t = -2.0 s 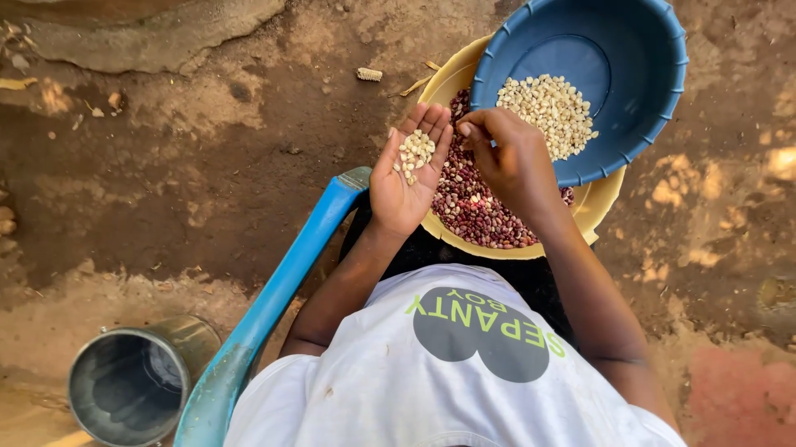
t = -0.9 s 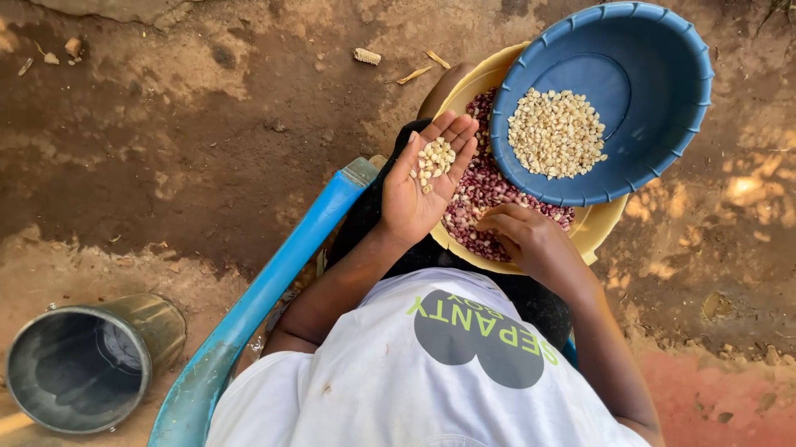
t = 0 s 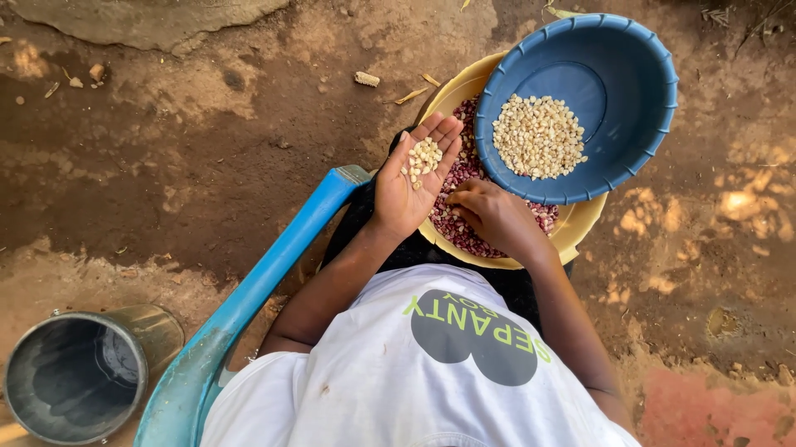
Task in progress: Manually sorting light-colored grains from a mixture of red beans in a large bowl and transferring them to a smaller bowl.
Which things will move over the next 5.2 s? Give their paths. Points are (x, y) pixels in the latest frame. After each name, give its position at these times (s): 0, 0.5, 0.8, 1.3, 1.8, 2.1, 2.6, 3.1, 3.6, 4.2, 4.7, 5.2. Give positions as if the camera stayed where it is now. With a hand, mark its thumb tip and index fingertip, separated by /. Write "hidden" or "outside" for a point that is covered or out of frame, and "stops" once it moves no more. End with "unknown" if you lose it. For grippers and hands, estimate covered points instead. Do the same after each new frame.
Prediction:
left hand: (403, 132)/(438, 112) (390, 138)/(424, 118) (391, 138)/(423, 118) (420, 144)/(449, 132) (416, 142)/(445, 129) (414, 143)/(443, 128) (417, 143)/(448, 131) (407, 138)/(405, 172) (408, 141)/(433, 141) (408, 139)/(442, 125) stops
right hand: (459, 210)/(453, 203) (459, 206)/(451, 200) (451, 203)/(443, 199) (463, 182)/(461, 174) (438, 227)/(440, 217) (441, 223)/(443, 213) (469, 177)/(466, 154) (444, 185)/(441, 174) (486, 218)/(477, 214) (464, 200)/(455, 191) (459, 194)/(451, 192) (469, 176)/(465, 166)

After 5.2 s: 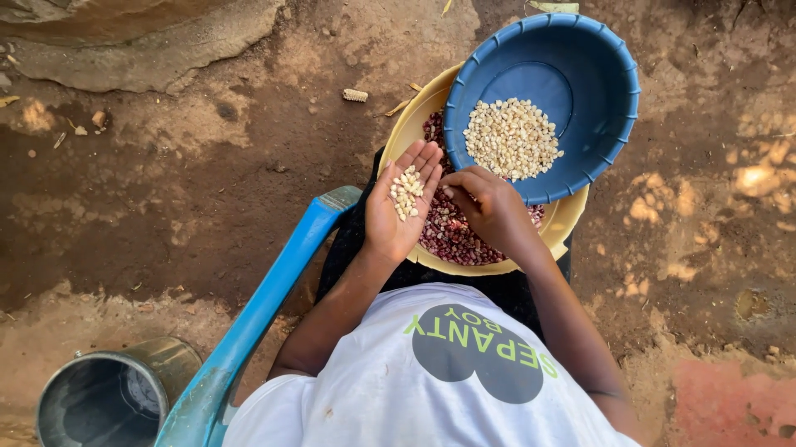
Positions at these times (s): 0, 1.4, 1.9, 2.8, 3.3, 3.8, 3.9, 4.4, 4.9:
left hand: (388, 159)/(419, 139) (385, 157)/(394, 183) (391, 158)/(421, 147) (396, 159)/(426, 147) (395, 159)/(425, 147) (398, 160)/(427, 145) (395, 159)/(422, 145) (387, 158)/(406, 146) (382, 154)/(410, 131)
right hand: (449, 191)/(444, 181) (454, 210)/(446, 208) (456, 200)/(453, 196) (452, 206)/(448, 200) (442, 205)/(446, 209) (450, 181)/(444, 161) (466, 165)/(459, 145) (443, 179)/(423, 173) (466, 150)/(453, 143)

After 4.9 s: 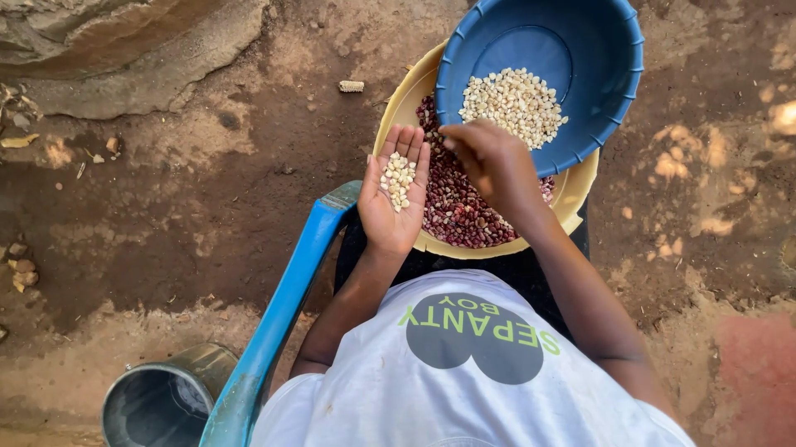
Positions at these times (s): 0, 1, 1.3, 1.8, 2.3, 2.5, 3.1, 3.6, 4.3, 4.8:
handful of light-colored grains: (397, 179) (403, 186) (403, 184) (405, 184) (408, 184) (413, 186) (416, 188) (410, 195) (402, 205) (405, 191)
left hand: (370, 155)/(395, 127) (378, 161)/(400, 147) (377, 160)/(400, 146) (379, 158)/(403, 141) (382, 157)/(409, 138) (388, 158)/(417, 136) (392, 161)/(418, 149) (378, 162)/(386, 203) (380, 159)/(391, 192) (381, 161)/(407, 138)
right hand: (454, 140)/(439, 135) (425, 166)/(424, 161) (438, 167)/(432, 162) (478, 172)/(469, 163) (460, 182)/(458, 169) (435, 179)/(436, 163) (444, 160)/(437, 155) (451, 159)/(433, 155) (428, 164)/(428, 154) (440, 160)/(431, 150)

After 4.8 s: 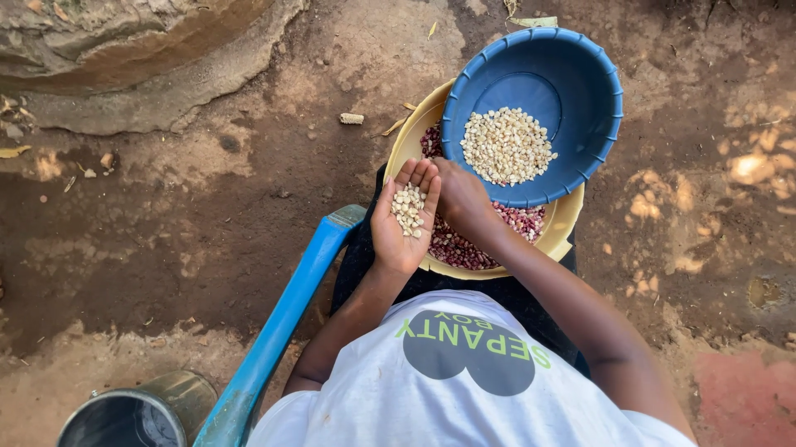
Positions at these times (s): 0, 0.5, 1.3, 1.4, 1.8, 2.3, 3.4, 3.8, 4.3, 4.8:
left hand: (388, 180)/(412, 161) (390, 180)/(411, 163) (380, 181)/(383, 223) (380, 181)/(382, 223) (381, 180)/(382, 222) (383, 180)/(385, 220) (383, 179)/(387, 217) (384, 179)/(408, 168) (389, 178)/(419, 158) (388, 177)/(416, 157)
right hand: (439, 184)/(431, 175) (437, 181)/(429, 164) (440, 185)/(424, 188) (435, 184)/(426, 189) (427, 179)/(428, 182) (424, 172)/(428, 175) (424, 173)/(426, 173) (433, 180)/(430, 165) (444, 183)/(445, 172) (464, 176)/(453, 170)

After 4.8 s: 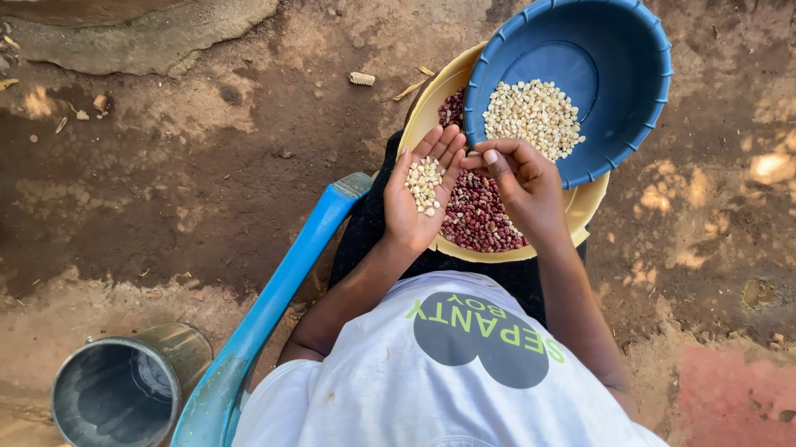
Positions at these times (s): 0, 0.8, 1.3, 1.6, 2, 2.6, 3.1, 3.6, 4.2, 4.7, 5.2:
blue plastic bowl: (567, 92) (567, 92) (567, 92) (567, 92) (567, 92) (556, 91) (572, 93) (514, 100) (514, 106) stops
handful of light-colored grains: (424, 184) (446, 187) (476, 182) (548, 149) hidden hidden hidden hidden hidden hidden hidden
left hand: (404, 148)/(437, 127) (402, 161)/(453, 129) (398, 158)/(438, 122) (398, 153)/(433, 124) (406, 152)/(439, 129) (422, 144)/(443, 127) (426, 150)/(440, 136) (449, 174)/(448, 151) (454, 176)/(435, 153) stops
right hand: (491, 155)/(479, 147) (465, 164)/(441, 155) (501, 162)/(481, 143) (578, 141)/(557, 116) (628, 114)/(593, 92) (603, 142)/(641, 123) (644, 127)/(656, 106) (600, 122)/(630, 95) (507, 184)/(494, 180) (501, 202)/(495, 200) (500, 206)/(478, 178)

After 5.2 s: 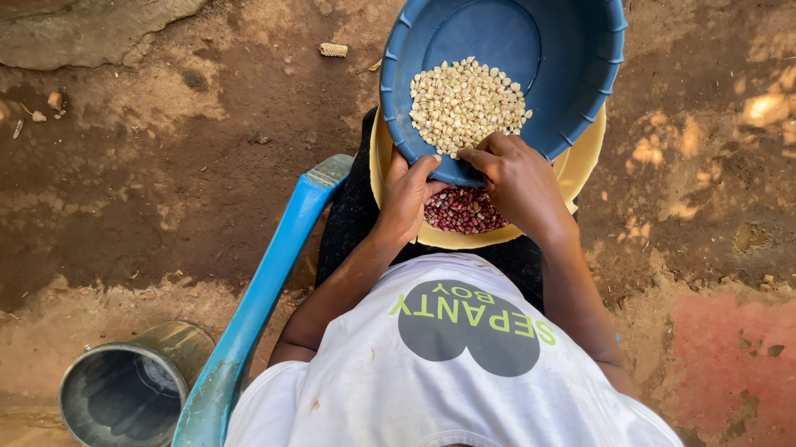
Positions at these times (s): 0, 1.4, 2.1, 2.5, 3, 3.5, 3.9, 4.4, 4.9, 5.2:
blue plastic bowl: (501, 71) (432, 27) (426, 8) (441, 23) (446, 30) (460, 39) (472, 49) (513, 46) (523, 62) (522, 66)
left hand: (441, 158)/(416, 130) (407, 142)/(415, 121) (403, 126)/(406, 105) (409, 130)/(410, 111) (408, 133)/(408, 111) (412, 142)/(407, 118) (421, 143)/(410, 119) (410, 136)/(401, 96) (414, 136)/(402, 99) (422, 137)/(412, 103)
right hand: (494, 185)/(468, 156) (532, 115)/(519, 88) (504, 102)/(492, 101) (478, 158)/(465, 155) (464, 182)/(450, 178) (483, 185)/(463, 173) (513, 188)/(497, 160) (549, 118)/(544, 114) (566, 135)/(559, 121) (563, 130)/(576, 109)

